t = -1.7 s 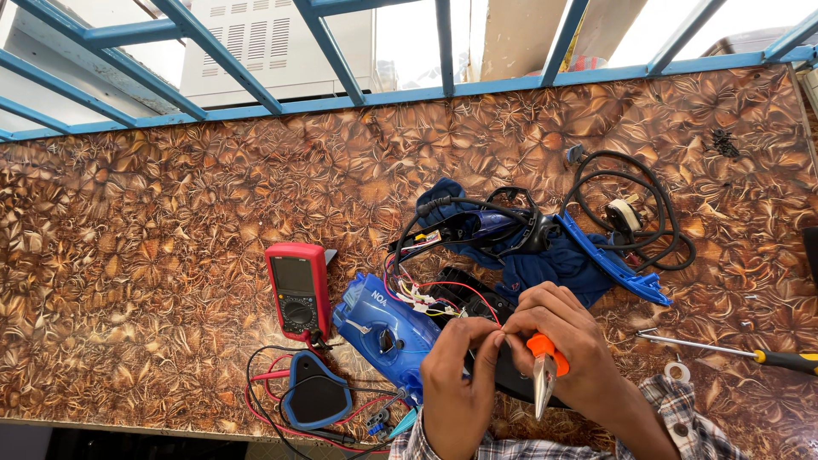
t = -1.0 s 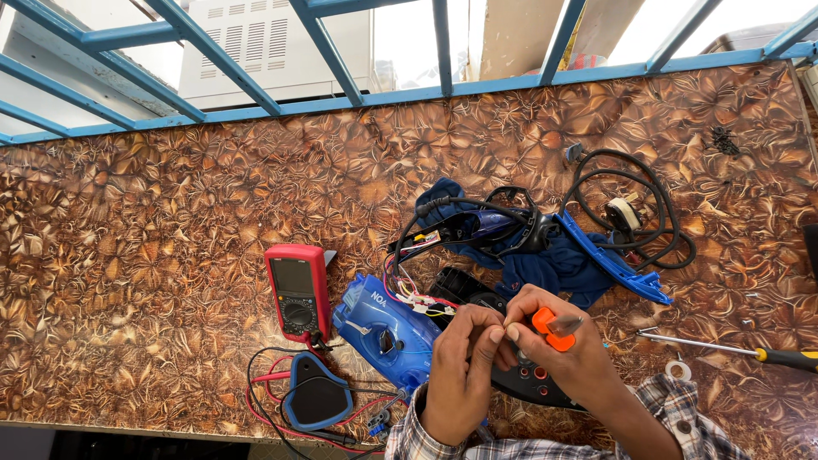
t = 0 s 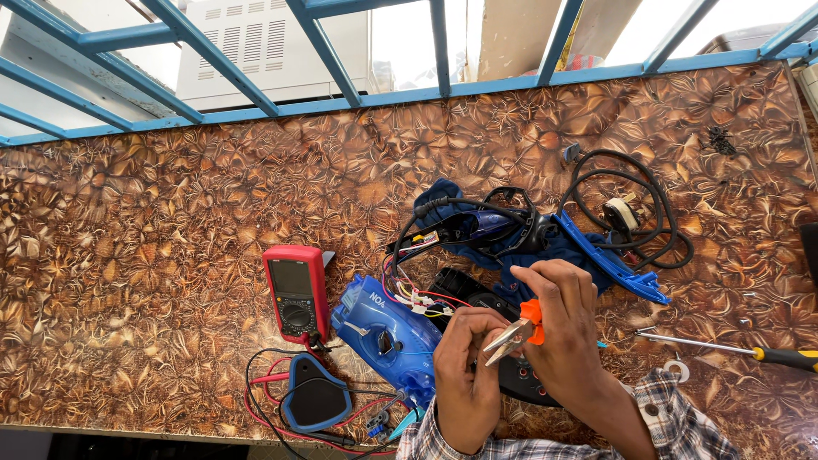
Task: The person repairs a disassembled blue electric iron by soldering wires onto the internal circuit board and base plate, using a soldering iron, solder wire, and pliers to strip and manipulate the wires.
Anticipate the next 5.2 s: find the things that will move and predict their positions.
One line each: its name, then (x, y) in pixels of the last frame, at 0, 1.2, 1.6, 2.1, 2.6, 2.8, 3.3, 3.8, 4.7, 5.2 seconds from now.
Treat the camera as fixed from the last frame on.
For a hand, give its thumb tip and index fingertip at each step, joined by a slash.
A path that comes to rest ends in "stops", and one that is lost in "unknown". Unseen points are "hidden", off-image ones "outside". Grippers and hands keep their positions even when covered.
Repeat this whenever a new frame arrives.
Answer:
orange-handled needle-nose pliers: (525, 326) (530, 324) (526, 320) (527, 324) (530, 326) (527, 331) (531, 320) (533, 323) (589, 305) (576, 308)
thin red wire: (446, 296) (446, 296) (444, 296) (445, 296) (445, 296) (449, 295) (448, 295) (448, 295) (451, 300) (462, 301)
left hand: (496, 328)/(511, 335) (501, 324)/(511, 339) (500, 321)/(510, 331) (494, 328)/(514, 333) (499, 322)/(511, 332) (502, 321)/(512, 333) (497, 317)/(510, 331) (496, 322)/(514, 330) (518, 324)/(521, 324) (534, 334)/(534, 336)
right hand: (498, 329)/(516, 271) (499, 331)/(514, 357) (503, 313)/(512, 286) (526, 311)/(518, 285) (515, 304)/(522, 325) (504, 311)/(519, 347) (505, 315)/(509, 298) (528, 309)/(526, 291) (596, 328)/(596, 299) (555, 329)/(532, 325)

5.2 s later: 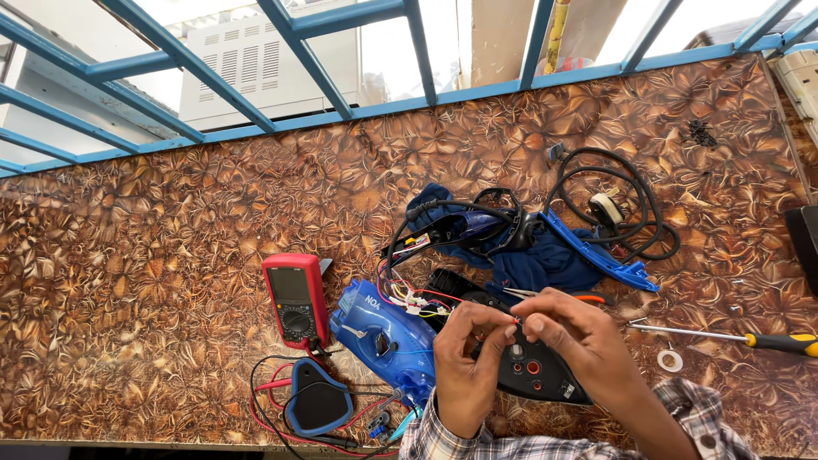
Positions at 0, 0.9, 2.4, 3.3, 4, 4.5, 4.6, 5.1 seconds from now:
left hand: (512, 322)/(512, 324) (502, 322)/(498, 324) (510, 330)/(499, 312) (501, 331)/(489, 326) (502, 320)/(509, 322) stops
right hand: (534, 317)/(514, 316) (532, 316)/(526, 325) (518, 327)/(516, 327) (513, 330)/(509, 331) (505, 320)/(514, 316) (505, 327)/(507, 315) (504, 327)/(508, 319) (523, 325)/(505, 311)

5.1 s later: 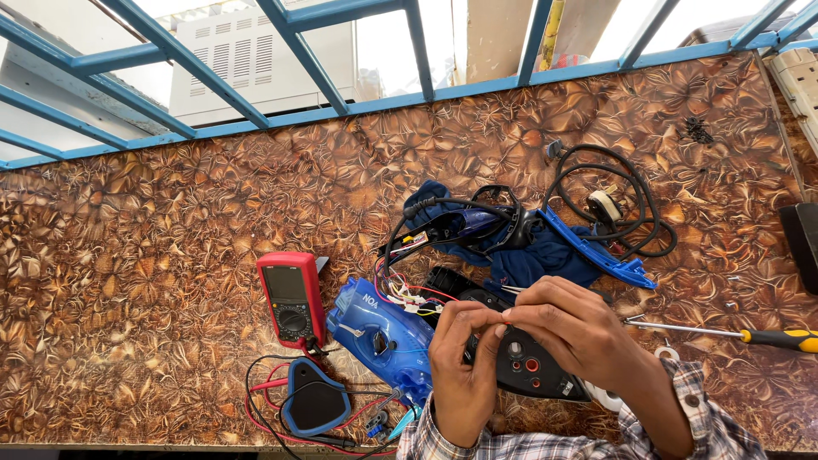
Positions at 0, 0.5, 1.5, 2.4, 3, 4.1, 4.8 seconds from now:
orange-handled needle-nose pliers: (527, 291) (527, 291) (539, 288) (520, 314) (546, 309) (502, 306) (507, 303)
right hand: (523, 325)/(504, 311) (530, 312)/(525, 296) (571, 301)/(565, 285) (540, 314)/(529, 275) (525, 321)/(511, 315) (498, 303)/(509, 282) (517, 302)/(512, 286)

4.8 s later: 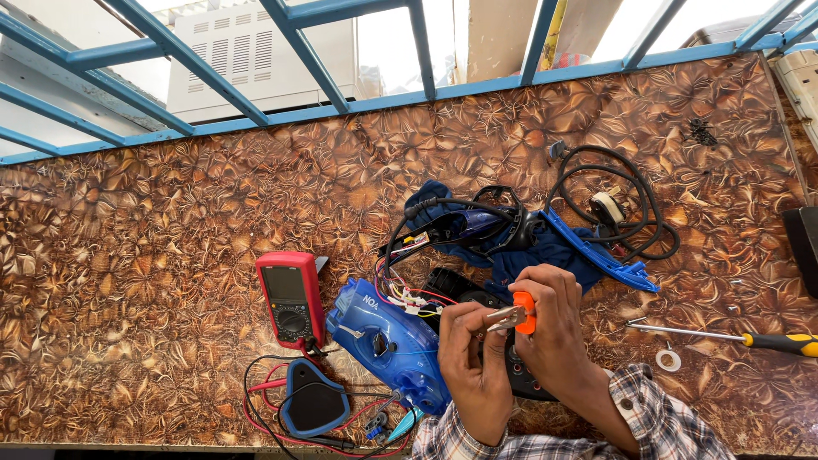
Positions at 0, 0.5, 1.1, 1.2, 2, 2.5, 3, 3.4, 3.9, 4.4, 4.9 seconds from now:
orange-handled needle-nose pliers: (519, 314) (519, 319) (526, 309) (531, 303) (530, 308) (524, 309) (523, 309) (518, 308) (521, 308) (547, 270) (541, 279)
left hand: (498, 320)/(505, 318) (500, 322)/(505, 318) (511, 313)/(518, 319) (509, 314)/(517, 315) (498, 316)/(510, 324) (499, 320)/(516, 323) (503, 318)/(514, 318) (490, 318)/(502, 312) (503, 319)/(510, 314) (502, 313)/(511, 306) (521, 323)/(525, 313)
right hand: (521, 306)/(516, 290) (505, 303)/(512, 293) (500, 306)/(506, 314) (502, 303)/(505, 314) (521, 287)/(518, 277) (526, 285)/(517, 273) (526, 292)/(519, 279) (537, 301)/(512, 278) (495, 298)/(520, 306) (522, 277)/(542, 290) (552, 297)/(545, 267)

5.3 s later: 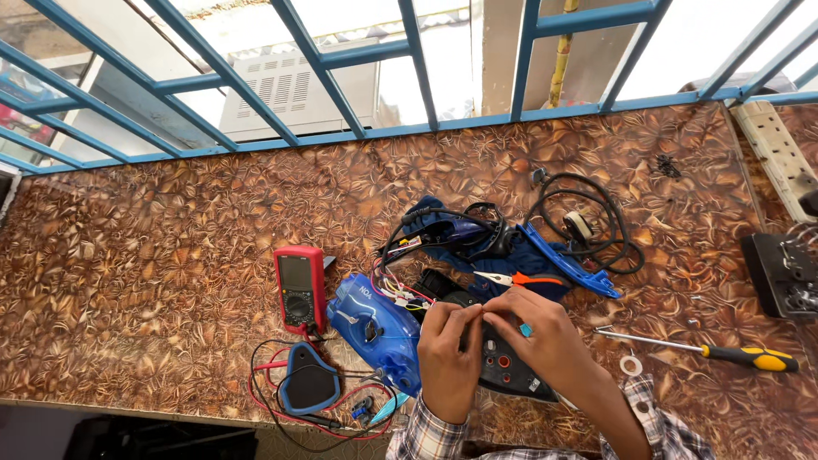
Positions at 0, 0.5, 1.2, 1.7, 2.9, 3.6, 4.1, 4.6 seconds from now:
thin red wire: (419, 295) (410, 301) (417, 317) (425, 321) (427, 321) (435, 325) (442, 325) (457, 331)
white spool of solder wire: (575, 393) (575, 393) (575, 393) (575, 393) (575, 393) (575, 393) (579, 399) (504, 413)
left hand: (479, 314)/(480, 308) (453, 338)/(463, 335) (456, 362)/(468, 359) (464, 365)/(473, 365) (465, 371)/(478, 372) (474, 374)/(483, 375) (479, 369)/(490, 352) (507, 458)/(507, 390)
right hand: (486, 319)/(483, 313) (475, 334)/(475, 343) (476, 367)/(472, 355) (481, 374)/(485, 368) (484, 379)/(485, 392) (490, 374)/(486, 384) (559, 400)/(583, 374) (485, 410)/(499, 393)

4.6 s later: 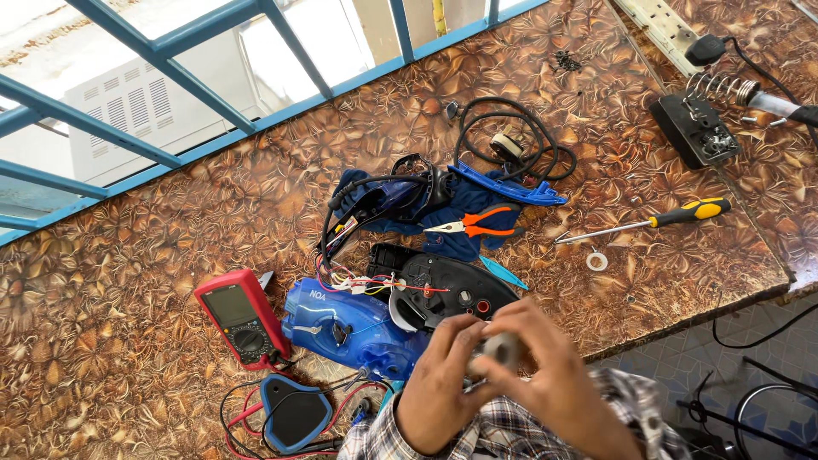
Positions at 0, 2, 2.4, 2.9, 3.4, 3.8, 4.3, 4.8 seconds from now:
thin red wire: (422, 289) (396, 288) (395, 292) stops
white spool of solder wire: (498, 351) (401, 322) (397, 331) stops
soldering iron: (773, 105) hidden (572, 294) (543, 296) stops
left hand: (518, 395)/(494, 327) (432, 315)/(433, 290) (431, 327)/(436, 294) stops

